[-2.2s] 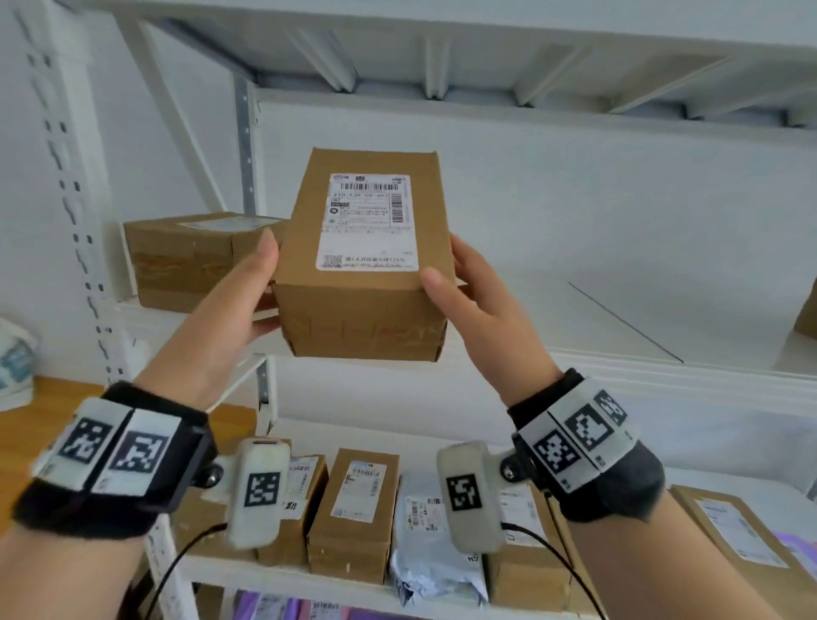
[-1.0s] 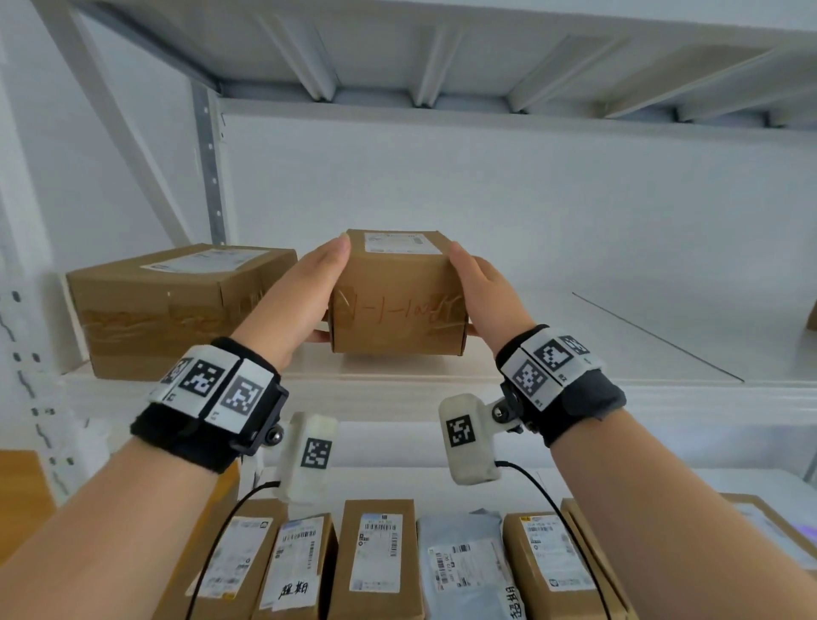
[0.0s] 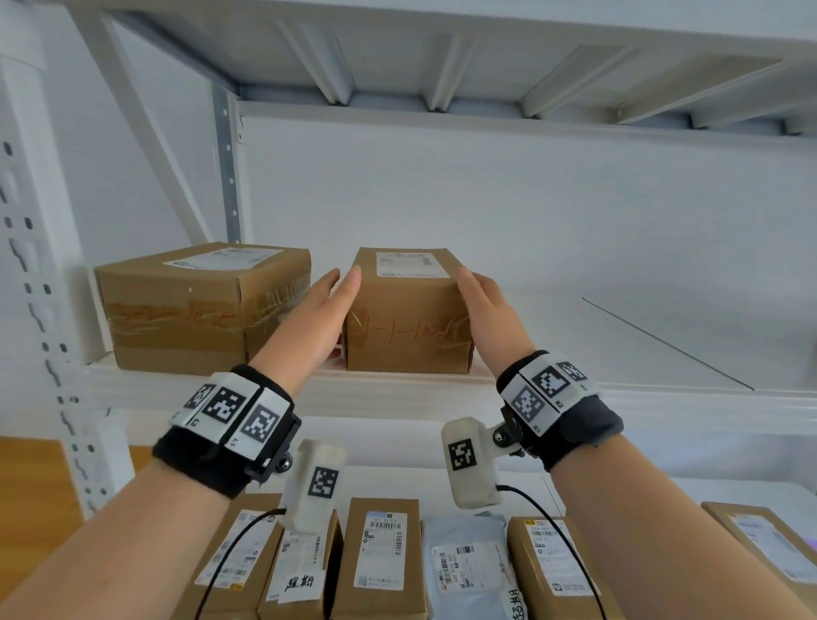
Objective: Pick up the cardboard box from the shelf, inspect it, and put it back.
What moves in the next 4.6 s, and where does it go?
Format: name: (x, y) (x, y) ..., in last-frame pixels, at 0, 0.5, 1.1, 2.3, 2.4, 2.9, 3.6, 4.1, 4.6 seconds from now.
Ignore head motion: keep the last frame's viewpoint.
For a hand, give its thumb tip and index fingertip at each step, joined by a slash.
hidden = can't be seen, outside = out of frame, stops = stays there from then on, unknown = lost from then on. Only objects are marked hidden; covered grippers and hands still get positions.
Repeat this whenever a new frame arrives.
cardboard box with red 3-2 marking: (202, 306) (202, 306) (202, 306) (202, 306) (202, 306) (183, 294) (138, 359) (134, 452) (159, 490)
left hand: (358, 260)/(346, 259) (264, 251)/(249, 230) (73, 226)/(71, 191) (112, 234)/(159, 266) (116, 236)/(167, 266) (123, 277)/(135, 246) (38, 475)/(27, 349) outside/(11, 460) outside/(52, 454)
right hand: (462, 266)/(463, 271) (406, 255)/(423, 205) (248, 269)/(282, 216) (267, 257)/(298, 270) (264, 257)/(293, 271) (242, 284)/(270, 263) (181, 429)/(249, 346) (164, 548)/(245, 421) (193, 572)/(257, 459)

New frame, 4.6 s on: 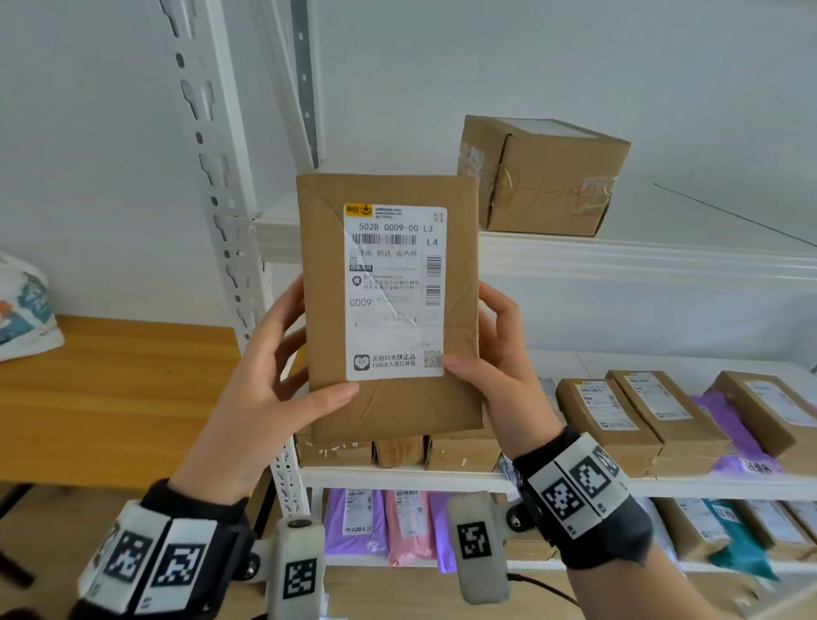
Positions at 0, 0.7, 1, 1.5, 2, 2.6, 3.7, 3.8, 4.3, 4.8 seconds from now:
cardboard box with red 3-2 marking: (391, 307) (409, 326) (403, 324) (381, 312) (348, 347) (355, 347) (383, 312) (383, 336) (387, 414) (390, 446)
left hand: (359, 395)/(316, 272) (405, 403)/(369, 268) (396, 403)/(379, 312) (263, 359)/(300, 298) (304, 419)/(257, 354) (291, 397)/(298, 340) (330, 428)/(295, 318) (320, 449)/(303, 336) (331, 420)/(326, 384) (322, 375)/(333, 402)
right hand: (440, 360)/(460, 288) (467, 345)/(447, 323) (469, 342)/(448, 318) (460, 338)/(447, 291) (437, 378)/(438, 306) (447, 374)/(441, 314) (444, 386)/(454, 310) (448, 402)/(454, 322) (439, 414)/(429, 399) (453, 371)/(424, 412)

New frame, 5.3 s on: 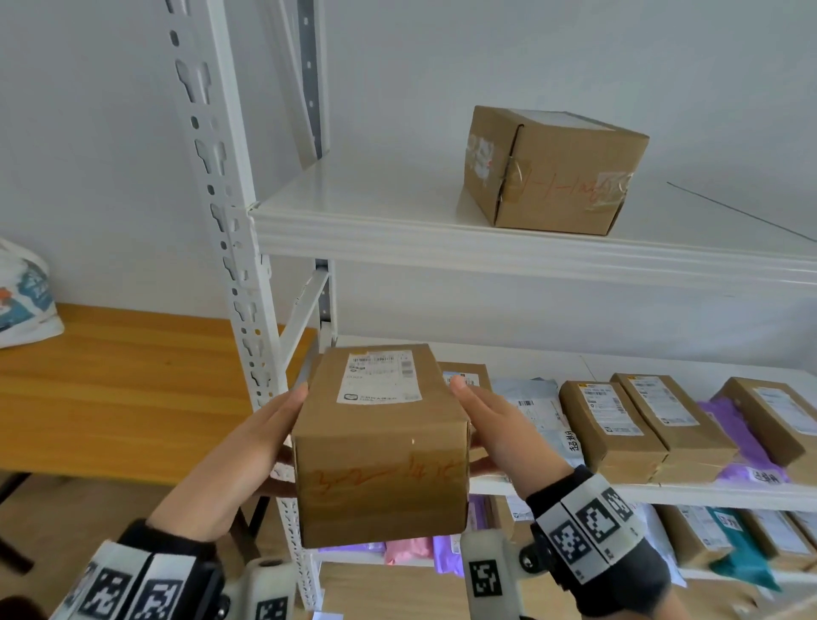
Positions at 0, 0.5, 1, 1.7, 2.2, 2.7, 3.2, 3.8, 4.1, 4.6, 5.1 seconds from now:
cardboard box with red 3-2 marking: (380, 442) (351, 324) (359, 137) (371, 124) (368, 160) (368, 168) (372, 174) stops
left hand: (307, 375)/(322, 388) (202, 347)/(250, 273) (234, 76)/(263, 40) (306, 36)/(337, 47) (314, 83)/(334, 103) (312, 85)/(335, 114) outside (283, 175)/(305, 147) (315, 305)/(328, 280) (323, 393)/(317, 367) (338, 405)/(319, 379)
right hand: (447, 374)/(425, 397) (450, 331)/(439, 280) (457, 115)/(439, 78) (442, 74)/(414, 97) (431, 101)/(408, 123) (450, 102)/(431, 130) (440, 7)/outside (392, 194)/(360, 190) (380, 312)/(357, 312) (368, 407)/(361, 391) (345, 422)/(355, 402)

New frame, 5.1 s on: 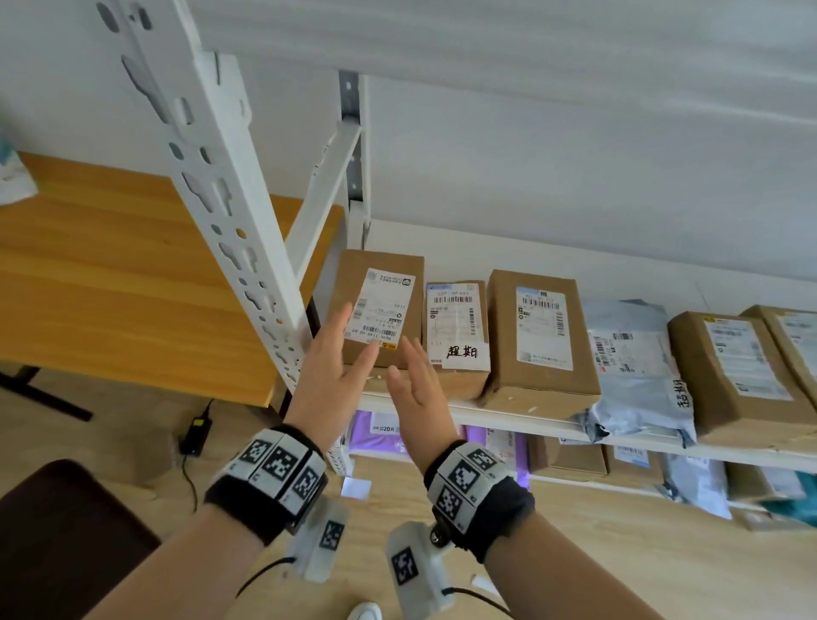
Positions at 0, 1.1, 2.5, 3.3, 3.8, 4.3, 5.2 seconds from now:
cardboard box with yellow-cornered label: (378, 317) (382, 315) (472, 381) (526, 416) (525, 443) (537, 522) (454, 478)
left hand: (378, 340)/(350, 297) (374, 343)/(356, 319) (435, 386)/(376, 288) (535, 480)/(517, 339) (533, 494)/(504, 350) (377, 364)/(397, 295) (280, 335)/(338, 314)
right hand: (387, 365)/(400, 332) (386, 349)/(421, 327) (504, 371)/(491, 351) (565, 388)/(537, 390) (564, 395)/(542, 403) (623, 367)/(571, 383) (560, 390)/(529, 383)

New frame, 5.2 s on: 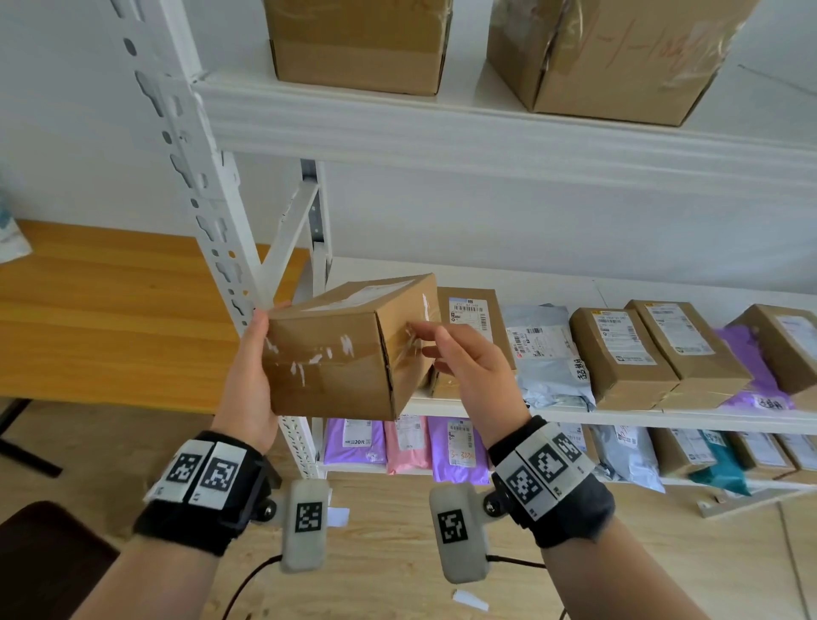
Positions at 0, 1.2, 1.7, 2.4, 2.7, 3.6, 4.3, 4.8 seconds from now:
cardboard box with yellow-cornered label: (354, 346) (387, 334) (403, 316) (391, 326) (383, 334) (344, 273) (345, 299) (339, 320)
left hand: (261, 309)/(299, 300) (349, 361)/(331, 309) (348, 375)/(328, 313) (348, 373)/(330, 305) (353, 361)/(327, 292) (320, 312)/(296, 254) (321, 328)/(305, 275) (323, 338)/(301, 301)
right hand: (435, 329)/(411, 321) (424, 358)/(450, 311) (433, 376)/(463, 324) (438, 380)/(455, 325) (430, 357)/(442, 307) (384, 301)/(396, 264) (377, 340)/(389, 295) (365, 356)/(380, 308)

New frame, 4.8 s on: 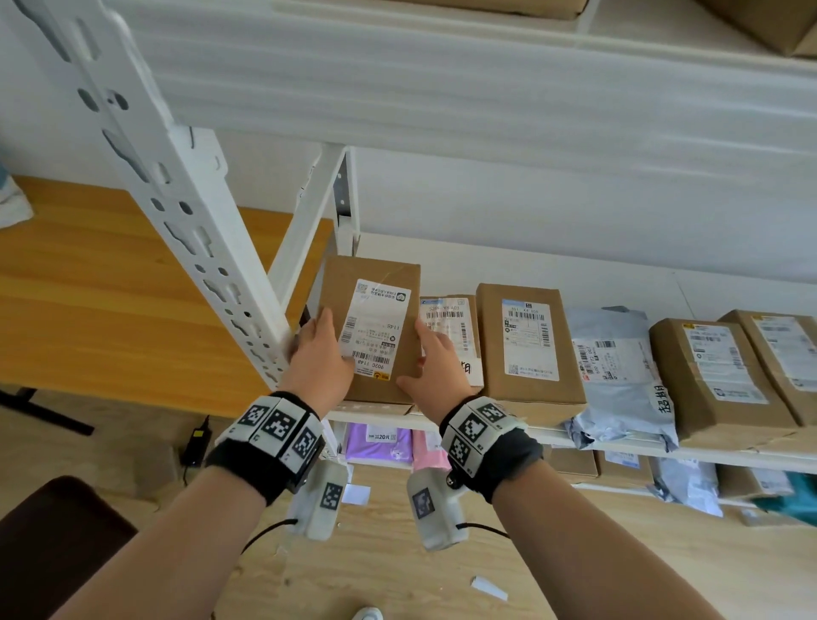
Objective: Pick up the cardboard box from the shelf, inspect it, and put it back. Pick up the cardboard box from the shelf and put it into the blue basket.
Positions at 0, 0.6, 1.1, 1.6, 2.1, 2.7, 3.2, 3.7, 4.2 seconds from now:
cardboard box with yellow-cornered label: (368, 330) (367, 331) (363, 339) (358, 345) stops
small cardboard box with handwritten note: (451, 340) (451, 340) (451, 340) (451, 340) (456, 335) (468, 324) (499, 304) (545, 331) (577, 389)
left hand: (348, 354)/(323, 305) (351, 358)/(324, 316) (348, 361)/(338, 324) (406, 334)/(396, 293) (449, 363)/(433, 323) (435, 322)/(433, 295) (445, 313)/(439, 264) (460, 325)/(466, 249) (466, 350)/(477, 253)
right hand: (399, 380)/(419, 316) (395, 380)/(400, 337) (395, 388)/(391, 341) (464, 341)/(470, 312) (455, 371)/(469, 329) (492, 343)/(500, 312) (525, 317)/(514, 286) (548, 332)/(552, 271) (569, 365)/(588, 275)

